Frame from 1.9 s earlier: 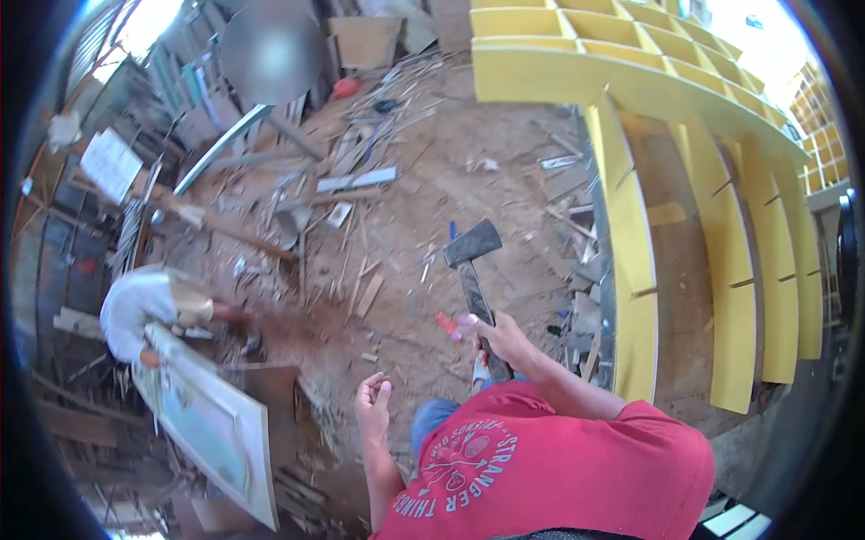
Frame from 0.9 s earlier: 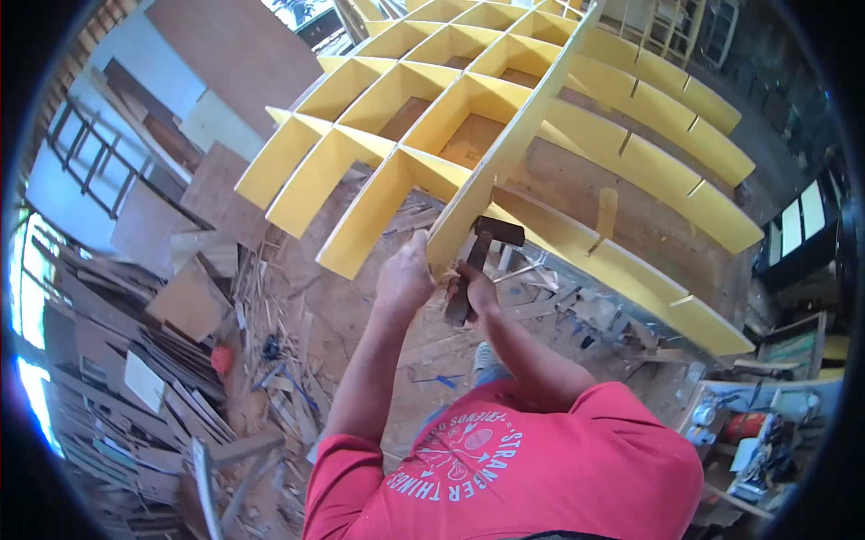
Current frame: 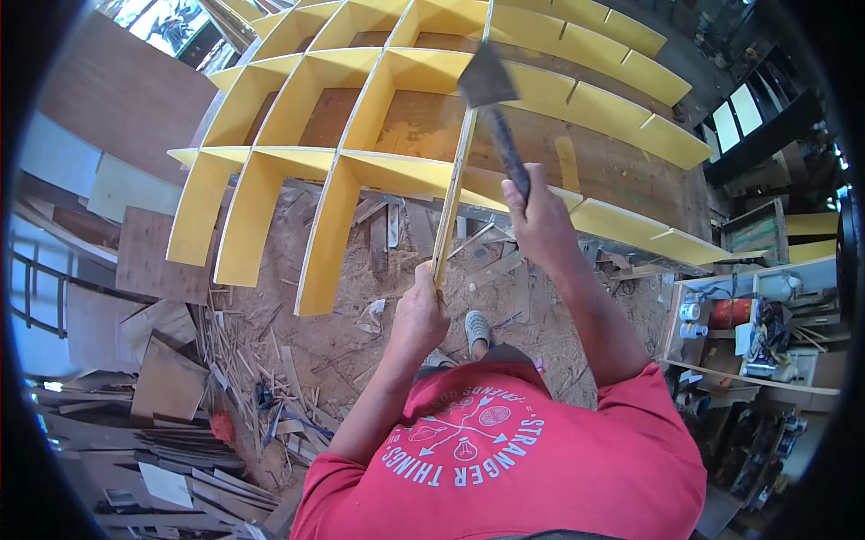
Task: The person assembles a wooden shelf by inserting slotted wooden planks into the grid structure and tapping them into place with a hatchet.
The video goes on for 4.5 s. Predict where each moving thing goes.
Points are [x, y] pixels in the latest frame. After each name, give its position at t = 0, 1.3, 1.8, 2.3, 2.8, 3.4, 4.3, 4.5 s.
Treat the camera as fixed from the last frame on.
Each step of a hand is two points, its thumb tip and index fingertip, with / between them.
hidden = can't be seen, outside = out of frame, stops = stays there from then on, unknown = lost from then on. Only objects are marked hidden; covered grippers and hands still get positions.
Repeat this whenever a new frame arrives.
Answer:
dark-handled hatchet: [497, 124] [566, 64] [513, 90] [533, 37] [506, 30] [508, 27] [534, 100] [535, 153]
yellow slotted plank: [469, 124] [469, 57] [462, 60] [468, 65] [472, 57] stops
left hand: [436, 296]/[431, 271] [487, 96]/[469, 85] [484, 93]/[476, 86] [479, 91]/[473, 85] stops
right hand: [507, 184]/[523, 176] [569, 76]/[558, 89] [520, 95]/[517, 106] [536, 54]/[538, 61] [530, 46]/[532, 43] [530, 43]/[532, 42] [548, 110]/[553, 122] [546, 152]/[551, 158]

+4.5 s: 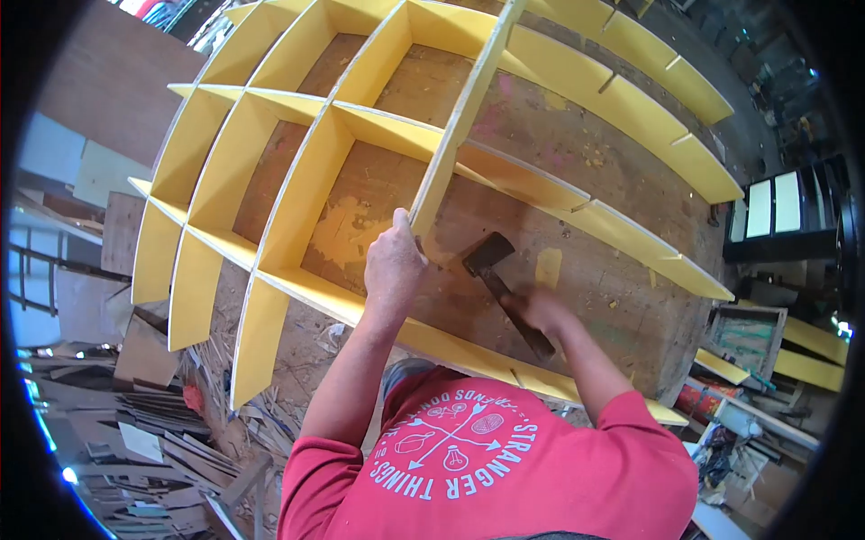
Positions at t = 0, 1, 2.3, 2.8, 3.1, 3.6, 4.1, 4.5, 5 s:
dark-handled hatchet: [497, 288] [503, 290] [503, 290] [503, 290] [500, 288] [511, 258] [486, 124] [484, 117] [482, 117]
yellow slotted plank: [474, 94] [495, 72] [493, 73] [502, 71] [508, 70] [496, 76] stops
left hand: [413, 241]/[403, 230] [423, 236]/[416, 222] [420, 239]/[409, 229] [421, 244]/[410, 231] [459, 178]/[438, 150] [473, 129]/[455, 112] [455, 159]/[442, 158] stops
right hand: [507, 299]/[515, 299] [466, 142]/[469, 137] [486, 120]/[489, 111] [502, 143]/[500, 135] [506, 319]/[520, 302] [505, 303]/[507, 292] [508, 167]/[522, 161] [502, 151]/[516, 148] [504, 153]/[517, 149]

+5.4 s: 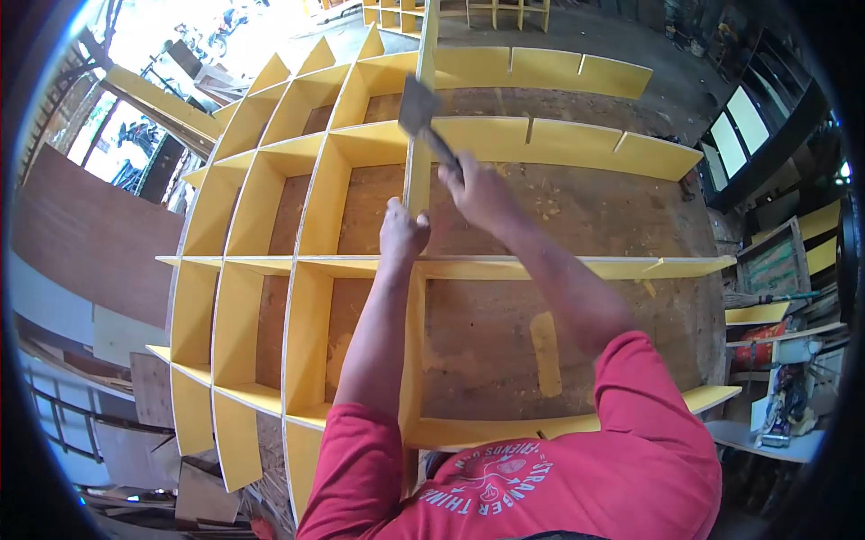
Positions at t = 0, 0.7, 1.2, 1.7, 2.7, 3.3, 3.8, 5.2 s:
dark-handled hatchet: [432, 138] [424, 91] [423, 123] [425, 117] [457, 338] [412, 285] [427, 471] [682, 516]
yellow slotted plank: [419, 175] [420, 177] [424, 181] [423, 183] [424, 207] stops
left hand: [424, 213]/[401, 208] [416, 215]/[406, 215] [418, 225]/[409, 223] [420, 220]/[411, 221] [413, 374]/[396, 358] [398, 463]/[379, 437] [396, 462]/[365, 438] [649, 445]/[645, 425]
right hand: [444, 171]/[458, 164] [437, 123]/[449, 117] [441, 145]/[447, 140] [437, 139]/[447, 135] [474, 363]/[483, 349] [429, 305]/[441, 287] [442, 485]/[442, 465] [662, 530]/[671, 522]

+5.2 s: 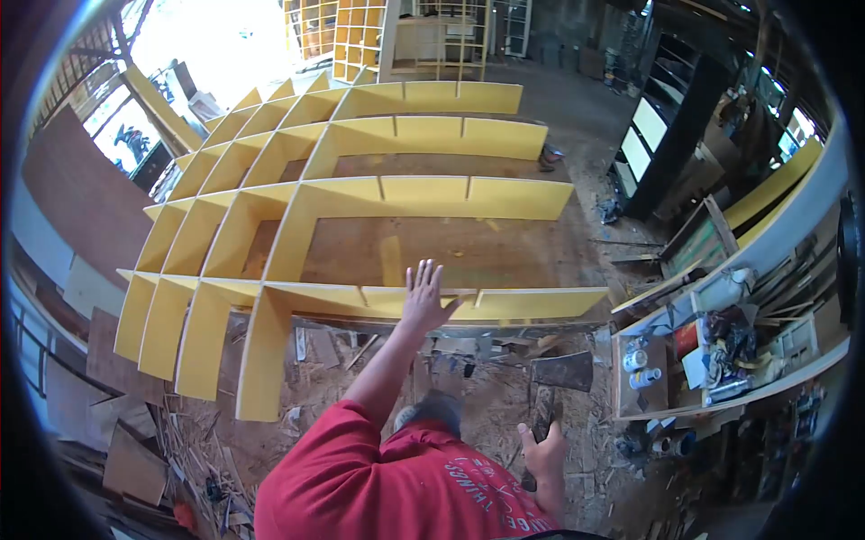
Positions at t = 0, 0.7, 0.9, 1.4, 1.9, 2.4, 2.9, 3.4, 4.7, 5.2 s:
dark-handled hatchet: [545, 405] [655, 322] [664, 292] [675, 252] [649, 196] [621, 143] [588, 90] [545, 68] [399, 46] [339, 56]
left hand: [458, 300]/[439, 267] [485, 302]/[463, 277] [536, 290]/[514, 268] [578, 276]/[561, 275] [609, 203]/[590, 216] [605, 149]/[590, 152] [582, 108]/[571, 113] [537, 75]/[527, 78] [400, 56]/[394, 61] [345, 60]/[340, 66]
right hand: [521, 427]/[539, 425] [645, 338]/[649, 342] [659, 308]/[660, 309] [679, 267]/[676, 269] [652, 204]/[653, 205] [624, 151]/[625, 152] [592, 95]/[594, 96] [551, 72]/[553, 73] [407, 45]/[404, 46] [346, 55]/[345, 56]

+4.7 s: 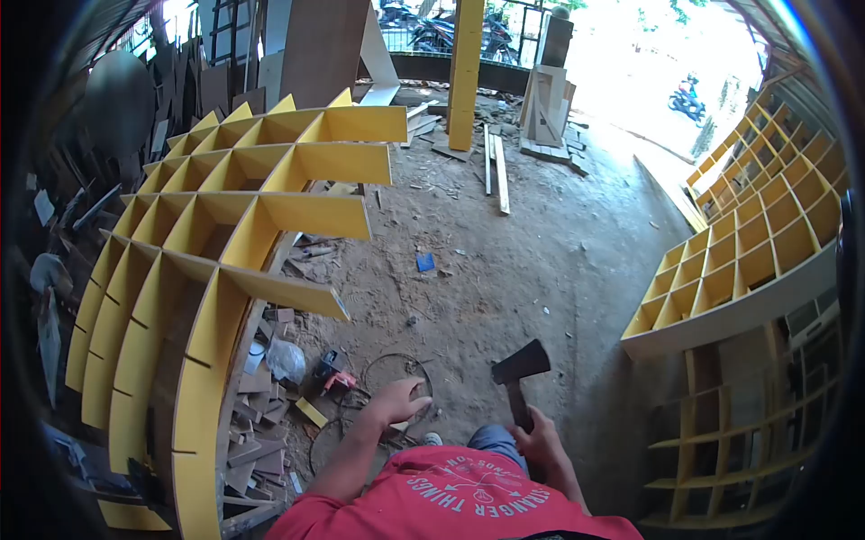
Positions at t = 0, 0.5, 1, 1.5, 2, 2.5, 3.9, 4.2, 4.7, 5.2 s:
dark-handled hatchet: [518, 397] [510, 221] [449, 126] [360, 51] [330, 83] [333, 94] [399, 98] [424, 82] [479, 72] [496, 71]
left hand: [429, 402]/[420, 383] [450, 237]/[439, 234] [417, 134]/[417, 137] [390, 110]/[378, 121] [391, 116]/[375, 126] [390, 106]/[379, 119] [387, 118]/[383, 126] [384, 118]/[380, 125] [390, 104]/[378, 112] [438, 87]/[432, 88]
right hand: [510, 427]/[520, 413] [510, 236]/[514, 236] [453, 130]/[455, 135] [367, 55]/[364, 55] [340, 86]/[339, 87] [344, 95]/[344, 95] [403, 100]/[405, 104] [431, 84]/[431, 88] [470, 68]/[472, 74] [486, 68]/[487, 73]

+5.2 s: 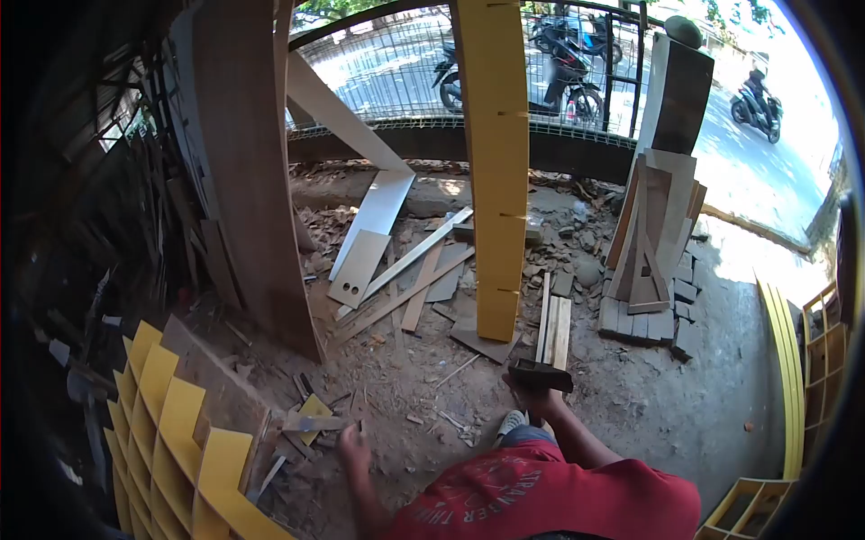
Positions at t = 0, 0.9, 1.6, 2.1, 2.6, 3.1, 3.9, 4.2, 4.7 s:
dark-handled hatchet: [537, 383] [527, 153] [539, 181] [508, 278] [373, 515] outside hidden hidden hidden
yellow slotted plank: [497, 148] [496, 58] [502, 94] [441, 191] [292, 533] hidden hidden hidden hidden
left hand: [365, 434]/[355, 427] [477, 144]/[462, 130] [465, 151]/[460, 151] [423, 301]/[414, 293] outside unknown
right hand: [504, 381]/[512, 379] [516, 137]/[519, 140] [526, 166]/[526, 164] [489, 251]/[492, 266] [354, 519]/[360, 514] unknown

